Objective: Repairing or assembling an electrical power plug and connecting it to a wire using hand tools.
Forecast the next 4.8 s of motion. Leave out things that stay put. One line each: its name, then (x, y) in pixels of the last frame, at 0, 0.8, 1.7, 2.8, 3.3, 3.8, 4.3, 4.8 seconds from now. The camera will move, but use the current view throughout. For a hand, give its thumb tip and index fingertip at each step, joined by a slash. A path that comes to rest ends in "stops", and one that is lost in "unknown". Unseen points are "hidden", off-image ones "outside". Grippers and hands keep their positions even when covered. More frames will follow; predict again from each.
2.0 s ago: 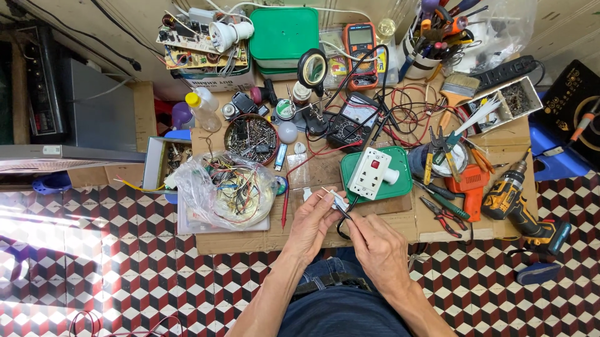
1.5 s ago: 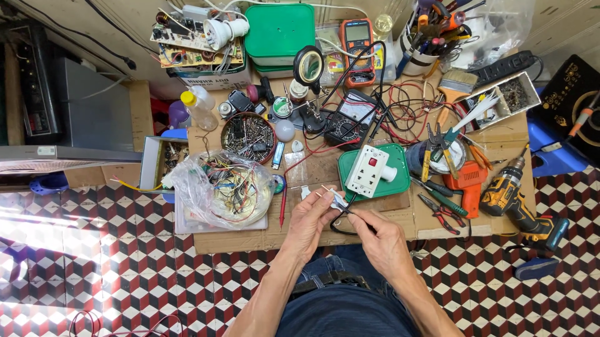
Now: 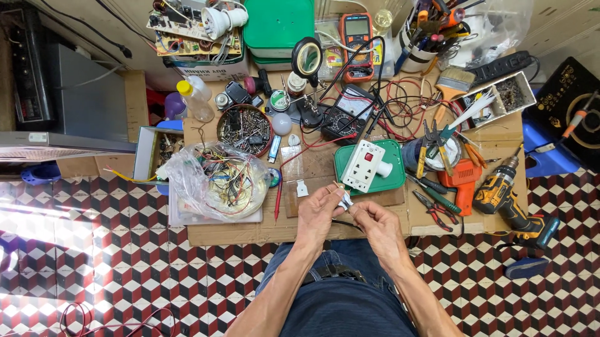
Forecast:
white two-pin plug with black cord: (345, 201) (346, 201) (343, 200) (288, 215) (286, 211) (293, 200) (298, 197) (302, 193)
small white plug cover: (302, 189) (302, 189) (302, 189) hidden (292, 192) (287, 197) (291, 194) (295, 190)
left hand: (339, 192)/(342, 189) (342, 193)/(344, 191) (338, 191)/(344, 189) (278, 210)/(285, 209) (276, 206)/(282, 205) (283, 196)/(289, 193) (296, 195)/(297, 189) (307, 195)/(300, 183)
right hand: (352, 209)/(348, 214) (354, 210)/(348, 206) (349, 207)/(347, 206) (304, 195)/(291, 187) (311, 191)/(304, 184) (302, 208)/(306, 197) (307, 207)/(311, 196) (311, 205)/(314, 186)

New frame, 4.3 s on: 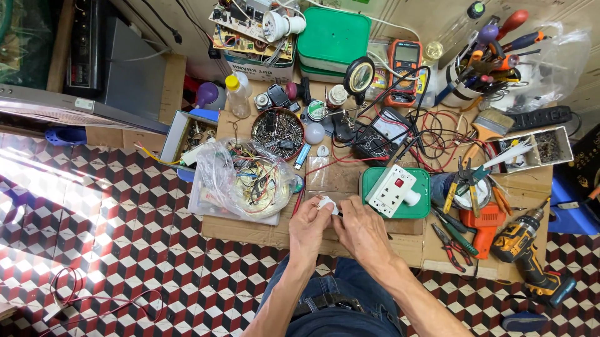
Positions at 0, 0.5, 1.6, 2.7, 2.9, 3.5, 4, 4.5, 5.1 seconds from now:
white two-pin plug with black cord: (329, 207) (337, 204) (336, 205) (356, 233) (354, 234) (361, 237) (363, 232) (373, 244) (374, 244)
small white plug cover: (327, 203) (337, 200) (341, 202) (366, 230) (363, 231) (374, 234) (373, 228) (389, 239) (389, 240)
left hand: (328, 205)/(327, 199) (342, 207)/(336, 193) (326, 205)/(331, 193) (352, 237)/(353, 224) (353, 240)/(352, 228) (361, 243)/(363, 230) (368, 243)/(366, 232) (373, 257)/(376, 242) (376, 256)/(377, 241)
right hand: (337, 218)/(343, 209) (343, 217)/(349, 200) (347, 219)/(351, 205) (367, 243)/(371, 231) (365, 243)/(368, 230) (372, 248)/(375, 231) (409, 241)/(409, 231) (394, 243)/(389, 235) (391, 247)/(391, 238)

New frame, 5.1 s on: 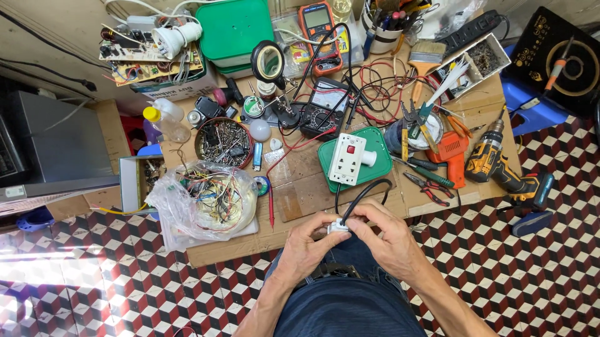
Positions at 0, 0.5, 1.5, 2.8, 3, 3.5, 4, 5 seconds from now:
white two-pin plug with black cord: (338, 227) (343, 230) (345, 233) (343, 233) (343, 231) (316, 219) (244, 245) (261, 215)
small white plug cover: (338, 225) (343, 227) (345, 231) (343, 232) (343, 230) (316, 218) (244, 244) (261, 214)
left hand: (345, 236)/(343, 221) (345, 236)/(341, 223) (348, 239)/(345, 228) (348, 239)/(339, 229) (349, 238)/(340, 228) (318, 228)/(319, 220) (245, 243)/(249, 239) (267, 221)/(269, 213)
right hand: (352, 225)/(351, 216) (352, 238)/(351, 225) (353, 242)/(352, 229) (351, 240)/(352, 229) (352, 237)/(355, 228) (329, 218)/(328, 222) (290, 255)/(284, 255) (300, 198)/(301, 194)

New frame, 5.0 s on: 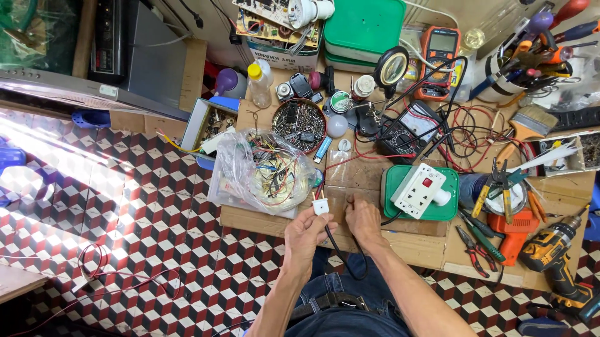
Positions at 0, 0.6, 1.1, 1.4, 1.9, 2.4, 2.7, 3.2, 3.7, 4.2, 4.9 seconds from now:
white two-pin plug with black cord: (321, 207) (345, 198) (360, 199) (363, 200) (368, 194) (373, 196) (370, 199) (316, 201) (316, 197) (339, 193) (381, 191)
small white plug cover: (321, 206) (345, 198) (360, 199) (363, 200) (368, 194) (373, 196) (370, 199) (316, 201) (316, 197) (339, 193) (381, 191)
left hand: (326, 216)/(327, 208) (348, 209)/(351, 205) (363, 210)/(361, 205) (368, 210)/(365, 205) (372, 204)/(364, 197) (375, 208)/(369, 197) (371, 211)/(364, 193) (314, 209)/(317, 196) (307, 202)/(315, 198) (330, 197)/(337, 195) (374, 198)/(385, 182)
right hand: (350, 205)/(352, 201) (366, 202)/(362, 192) (377, 206)/(375, 189) (373, 208)/(376, 185) (378, 198)/(386, 177) (381, 198)/(387, 178) (396, 198)/(394, 184) (357, 205)/(359, 198) (356, 209)/(355, 203) (362, 194)/(362, 194) (392, 194)/(383, 191)

